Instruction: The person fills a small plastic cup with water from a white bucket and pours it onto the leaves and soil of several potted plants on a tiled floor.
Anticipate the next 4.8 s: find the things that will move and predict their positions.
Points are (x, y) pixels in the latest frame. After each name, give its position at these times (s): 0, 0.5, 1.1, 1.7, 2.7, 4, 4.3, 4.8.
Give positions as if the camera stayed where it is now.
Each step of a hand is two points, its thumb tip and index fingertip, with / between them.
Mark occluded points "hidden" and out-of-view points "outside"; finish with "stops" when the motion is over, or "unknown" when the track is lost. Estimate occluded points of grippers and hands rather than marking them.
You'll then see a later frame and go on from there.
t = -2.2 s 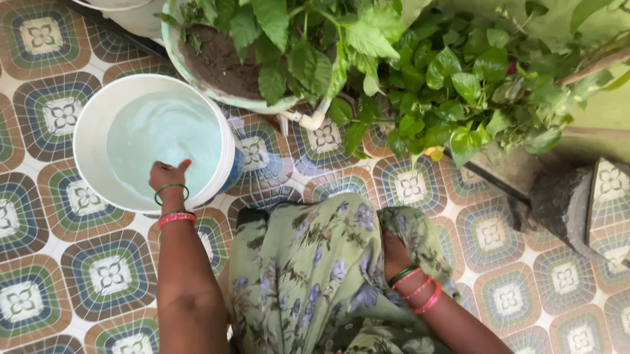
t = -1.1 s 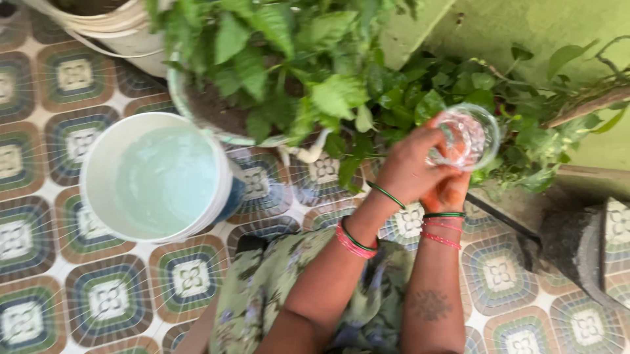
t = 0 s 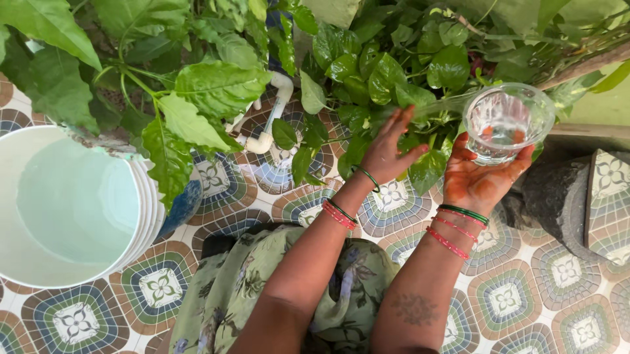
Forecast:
clear plastic cup: (506, 123) (513, 120) (495, 121) (494, 112) (496, 114) (518, 128) (521, 129) (543, 124)
left hand: (426, 149)/(409, 104) (401, 132)/(397, 111) (408, 133)/(409, 116) (407, 136)/(404, 103) (389, 125)/(384, 100) (375, 120)/(367, 98) (377, 118)/(369, 94) (332, 253)/(324, 244)
right hand: (534, 147)/(518, 125) (538, 144)/(519, 123) (526, 143)/(508, 125) (525, 135)/(509, 112) (526, 139)/(510, 116) (544, 155)/(533, 141) (545, 158)/(543, 146) (569, 157)/(561, 139)

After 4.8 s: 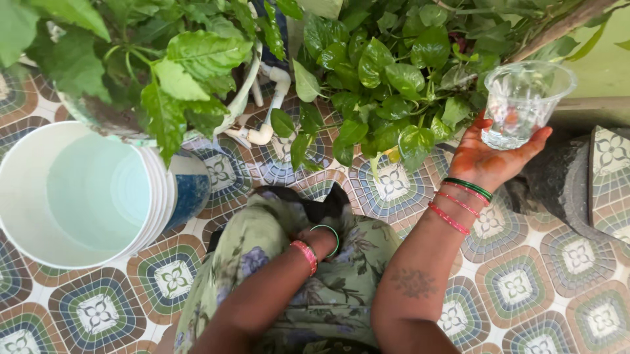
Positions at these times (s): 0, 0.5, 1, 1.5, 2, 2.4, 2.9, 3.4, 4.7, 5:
clear plastic cup: (524, 103) (530, 105) (549, 112) (545, 113) (542, 116) (541, 111) (551, 118) (513, 111) (461, 119) (443, 118)
left hand: (335, 246)/(328, 238) (328, 264)/(326, 257) (304, 212)/(296, 201) (329, 238)/(323, 229) (322, 251)/(323, 247) (382, 160)/(387, 141) (405, 163)/(410, 138) (374, 153)/(385, 118) (371, 141)/(371, 118) (351, 134)/(345, 109)
right hand: (550, 132)/(543, 117) (556, 135)/(544, 113) (573, 146)/(563, 125) (571, 145)/(557, 118) (564, 148)/(554, 128) (555, 145)/(548, 133) (576, 155)/(575, 139) (548, 140)/(539, 122) (490, 143)/(479, 120) (480, 138)/(470, 116)

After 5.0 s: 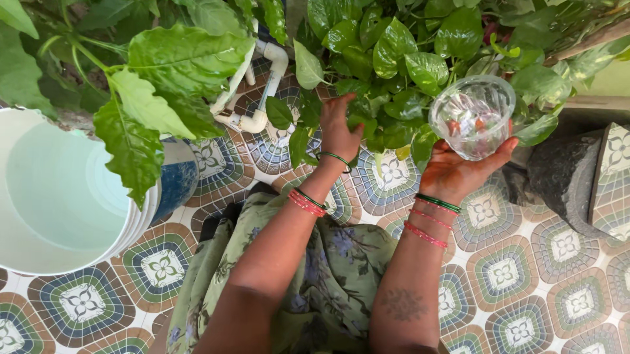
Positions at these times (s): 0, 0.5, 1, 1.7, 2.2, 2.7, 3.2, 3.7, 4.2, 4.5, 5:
clear plastic cup: (472, 117) (456, 111) (447, 110) (510, 112) (526, 108) (515, 102) (519, 91) (523, 87) (511, 79) (480, 84) (368, 113)
left hand: (361, 126)/(357, 97) (373, 112)/(364, 100) (365, 114)/(362, 99) (362, 117)/(359, 112) (374, 132)/(367, 105) (368, 123)/(361, 108) (367, 119)/(362, 110) (367, 119)/(363, 110) (367, 120)/(362, 111) (365, 120)/(362, 111) (388, 167)/(366, 92)
right hand: (516, 146)/(503, 117) (504, 136)/(493, 110) (500, 133)/(492, 106) (540, 155)/(533, 117) (547, 155)/(557, 126) (536, 150)/(554, 120) (530, 149)/(554, 119) (528, 148)/(561, 122) (527, 143)/(554, 115) (506, 135)/(548, 108) (421, 118)/(386, 110)

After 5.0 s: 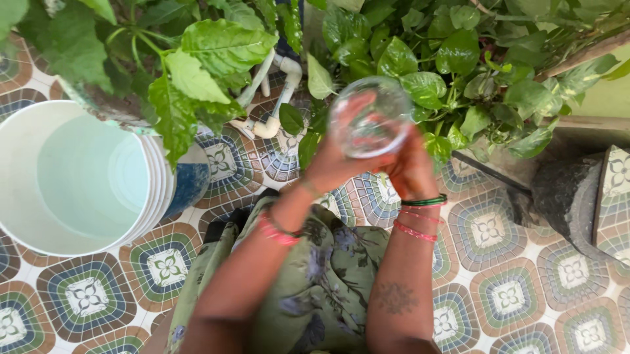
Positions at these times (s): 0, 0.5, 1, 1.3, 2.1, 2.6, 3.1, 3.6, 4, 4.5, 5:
clear plastic cup: (370, 118) (107, 211) (149, 184) (118, 177) (416, 125) (446, 120) (509, 116) (523, 107) (527, 106) (529, 107) (521, 109)
left hand: (386, 164)/(369, 99) (131, 225)/(89, 196) (178, 190)/(151, 177) (137, 190)/(107, 166) (413, 163)/(399, 94) (381, 137)/(368, 102) (368, 144)/(356, 129) (364, 143)/(361, 131) (362, 134)/(359, 126) (359, 131)/(356, 123) (360, 129)/(355, 117)
right hand: (417, 124)/(386, 118) (348, 156)/(352, 137) (353, 154)/(357, 132) (351, 159)/(352, 132) (438, 128)/(402, 107) (461, 124)/(426, 106) (527, 148)/(493, 111) (522, 154)/(516, 122) (526, 156)/(520, 125) (527, 158)/(526, 124) (520, 158)/(519, 123)

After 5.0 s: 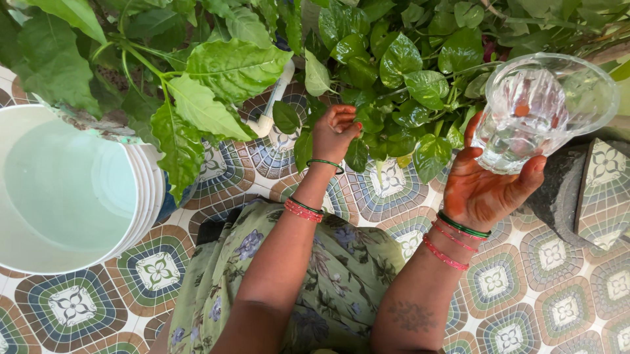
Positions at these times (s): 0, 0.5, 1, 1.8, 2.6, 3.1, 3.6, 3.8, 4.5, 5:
clear plastic cup: (541, 110) (537, 115) (532, 117) (529, 122) (517, 125) stops
right hand: (540, 165)/(536, 125) (538, 167)/(533, 130) (537, 166)/(533, 129) (535, 171)/(540, 129) (529, 173)/(538, 128) (526, 175)/(538, 128) (525, 171)/(540, 122) (527, 172)/(539, 125) stops

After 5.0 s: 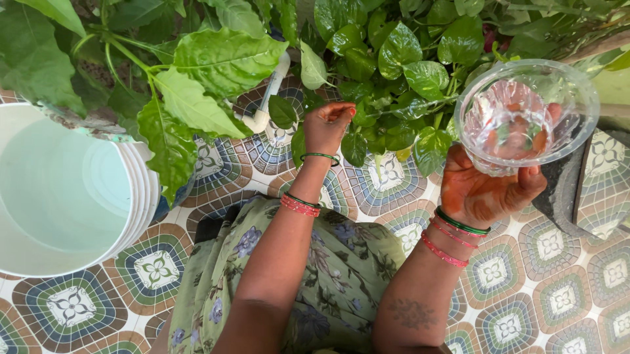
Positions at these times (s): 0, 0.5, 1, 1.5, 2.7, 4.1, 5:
left hand: (352, 110)/(353, 105) (353, 110)/(352, 105) (339, 109)/(340, 107) (332, 115)/(332, 114) (324, 116)/(321, 116) (318, 116)/(316, 116) (318, 123)/(315, 122)

